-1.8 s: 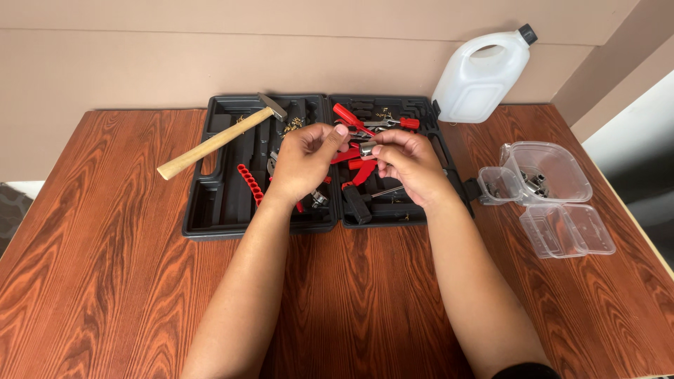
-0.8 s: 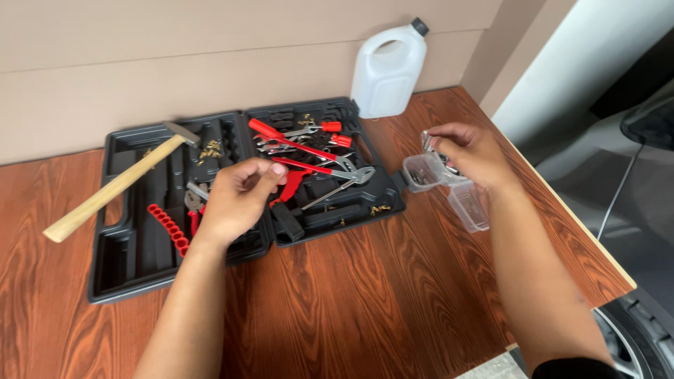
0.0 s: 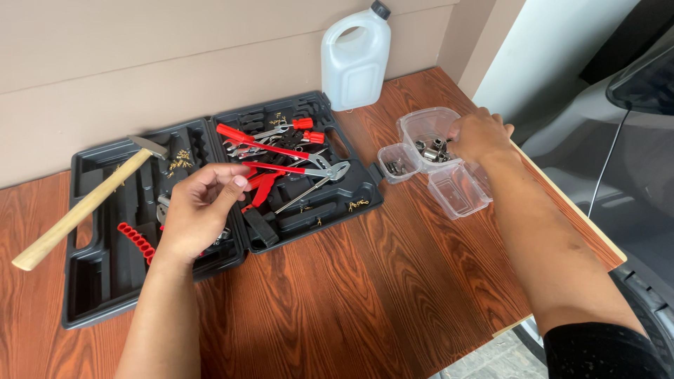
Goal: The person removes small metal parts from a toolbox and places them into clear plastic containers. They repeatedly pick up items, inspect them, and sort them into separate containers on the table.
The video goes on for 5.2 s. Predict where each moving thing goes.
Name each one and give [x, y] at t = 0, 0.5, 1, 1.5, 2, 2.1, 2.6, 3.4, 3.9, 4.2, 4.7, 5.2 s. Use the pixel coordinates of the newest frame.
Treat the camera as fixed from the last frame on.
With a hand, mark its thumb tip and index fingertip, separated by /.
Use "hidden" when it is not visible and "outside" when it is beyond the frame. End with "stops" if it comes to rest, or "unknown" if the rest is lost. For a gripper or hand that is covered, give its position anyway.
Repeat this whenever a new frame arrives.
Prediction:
chrome socket: hidden hidden hidden hidden hidden hidden [217, 166] [239, 167] [231, 177] [232, 182] [240, 176] [324, 132]
left hand: [242, 179]/[247, 170] [199, 165]/[206, 161] [157, 170]/[160, 170] [193, 193]/[182, 192] [192, 195]/[178, 187] [202, 193]/[176, 183] [213, 181]/[207, 175] [232, 192]/[217, 173] [226, 193]/[217, 177] [220, 188]/[211, 171] [201, 166]/[208, 155] [229, 175]/[236, 163]
right hand: [452, 152]/[452, 139] [372, 127]/[372, 118] [252, 177]/[248, 164] [252, 177]/[251, 168] [248, 179]/[248, 171] [248, 183]/[246, 175] [230, 173]/[229, 166] [248, 160]/[245, 161] [242, 170]/[237, 169] [239, 185]/[230, 179] [247, 177]/[238, 170] [326, 141]/[327, 130]

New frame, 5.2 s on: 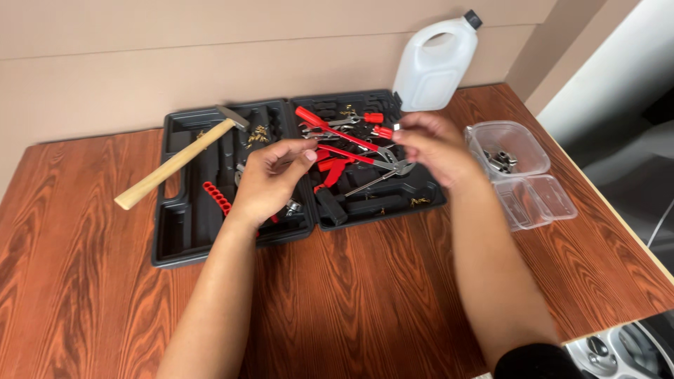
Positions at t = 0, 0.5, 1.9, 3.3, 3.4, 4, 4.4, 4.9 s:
chrome socket: [397, 128] [487, 157] hidden hidden hidden hidden hidden hidden
chrome ratchet wrench: [290, 204] [290, 204] [290, 204] [273, 190] [274, 190] [277, 182] [270, 151] [275, 132]
left hand: [312, 153]/[316, 144] [314, 160]/[317, 153] [296, 151]/[302, 145] [265, 192]/[276, 183] [266, 193]/[277, 185] [270, 185]/[278, 180] [269, 152]/[273, 142] [272, 136]/[277, 129]
right hand: [398, 137]/[400, 127] [495, 160]/[499, 152] [378, 131]/[380, 124] [320, 163]/[319, 154] [320, 163]/[319, 153] [325, 158]/[323, 152] [324, 157]/[323, 150] [293, 181]/[295, 167]

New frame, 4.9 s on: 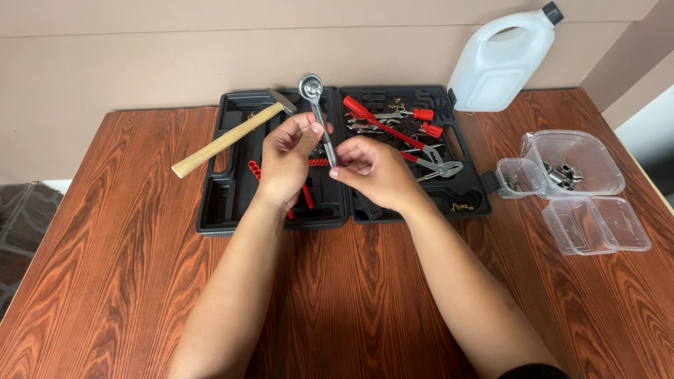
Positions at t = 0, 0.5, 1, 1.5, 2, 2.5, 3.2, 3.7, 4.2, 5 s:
chrome ratchet wrench: [321, 122] [324, 126] [324, 131] [326, 132] [313, 127] [248, 134] [99, 185] [102, 187] [103, 186] [105, 216]
left hand: [318, 125]/[324, 119] [317, 129]/[319, 115] [319, 133]/[318, 119] [324, 137]/[322, 118] [318, 135]/[314, 124] [252, 136]/[248, 124] [102, 194]/[100, 186] [99, 203]/[97, 192] [100, 200]/[99, 192] [160, 152]/[157, 146]
right hand: [333, 172]/[336, 158] [330, 170]/[327, 165] [334, 169]/[320, 166] [329, 173]/[330, 167] [320, 178]/[330, 165] [318, 177]/[322, 151] [263, 227]/[257, 203] [266, 221]/[262, 201] [288, 199]/[285, 183] [299, 190]/[295, 174]

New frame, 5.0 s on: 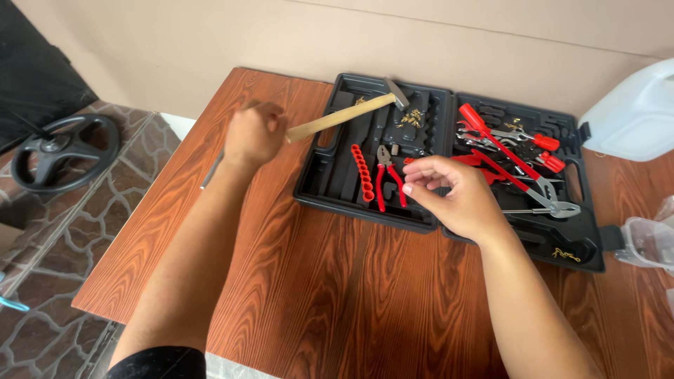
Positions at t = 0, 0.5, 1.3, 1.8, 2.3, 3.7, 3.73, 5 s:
wooden-handled hammer: [345, 115] [343, 119] [469, 115] [492, 159] [515, 169] [496, 168] [496, 168] [244, 144]
left hand: [282, 119]/[280, 114] [348, 127]/[343, 116] [448, 132]/[455, 137] [479, 160]/[493, 171] [490, 187]/[498, 185] [496, 191]/[491, 171] [494, 189]/[490, 170] [243, 159]/[238, 152]
right hand: [407, 189]/[407, 172] [442, 181]/[443, 167] [507, 143]/[501, 132] [517, 136]/[512, 129] [548, 136]/[529, 120] [511, 145]/[502, 123] [511, 144]/[502, 122] [285, 163]/[284, 149]

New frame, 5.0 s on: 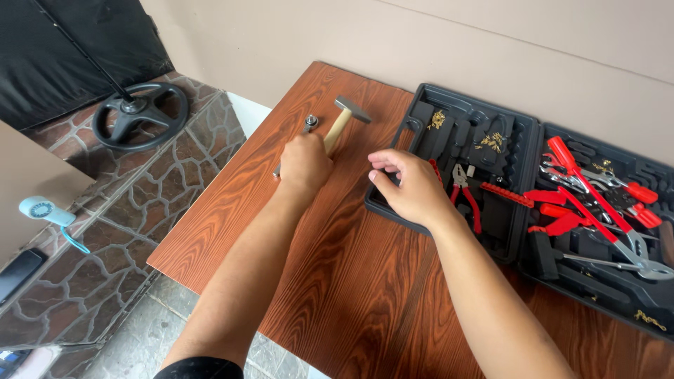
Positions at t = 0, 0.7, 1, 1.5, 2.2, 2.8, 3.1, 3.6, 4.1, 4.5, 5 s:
wooden-handled hammer: [327, 144] [321, 142] [321, 147] [317, 163] stops
red socket holder with large holes: [435, 171] [435, 171] [435, 171] [435, 171] [435, 171] [435, 171] [435, 171] [435, 171] [442, 203] [441, 203] [417, 180]
left hand: [321, 158]/[318, 150] [315, 155]/[313, 153] [317, 160]/[315, 158] [358, 159]/[346, 151] [521, 187]/[512, 174] [528, 189]/[524, 176] [477, 178]/[479, 167] [464, 172]/[461, 162] [452, 181]/[444, 173] [455, 184]/[446, 178] [431, 163]/[428, 152]
right hand: [372, 173]/[371, 159] [375, 177]/[373, 158] [389, 179]/[386, 161] [464, 185]/[460, 172] [630, 226]/[630, 212] [629, 247]/[633, 232] [582, 238]/[588, 222] [529, 225]/[535, 211] [510, 213]/[516, 207] [514, 213]/[519, 209] [505, 205]/[510, 201]

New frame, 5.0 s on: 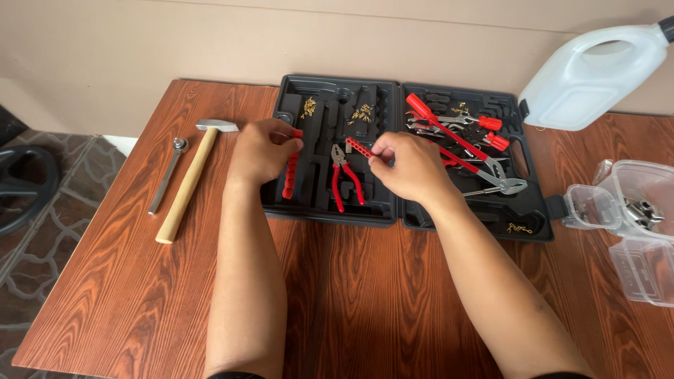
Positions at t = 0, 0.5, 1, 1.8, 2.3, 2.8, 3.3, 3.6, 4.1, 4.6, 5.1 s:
small chrome socket: [374, 149] [374, 149] [374, 149] [374, 149] [373, 153] [401, 128] [424, 142] [429, 145] stops
thin red bit holder strip: [362, 148] [307, 161] [307, 177] stops
left hand: [299, 145]/[295, 135] [283, 154]/[276, 143] [290, 138]/[279, 131] [358, 151]/[360, 140] [364, 154]/[370, 150] [393, 132]/[393, 125] [418, 147]/[413, 123] [423, 150]/[420, 123] [428, 159]/[431, 139] [421, 147]/[418, 145] [426, 157]/[422, 148]
right hand: [374, 162]/[378, 156] [316, 174]/[323, 172] [340, 144]/[343, 143] [425, 157]/[426, 147] [426, 162]/[424, 153] [450, 150]/[448, 138] [446, 151]/[443, 143] [439, 151]/[434, 146] [444, 145]/[436, 148] [439, 159]/[439, 142] [443, 148]/[436, 146]

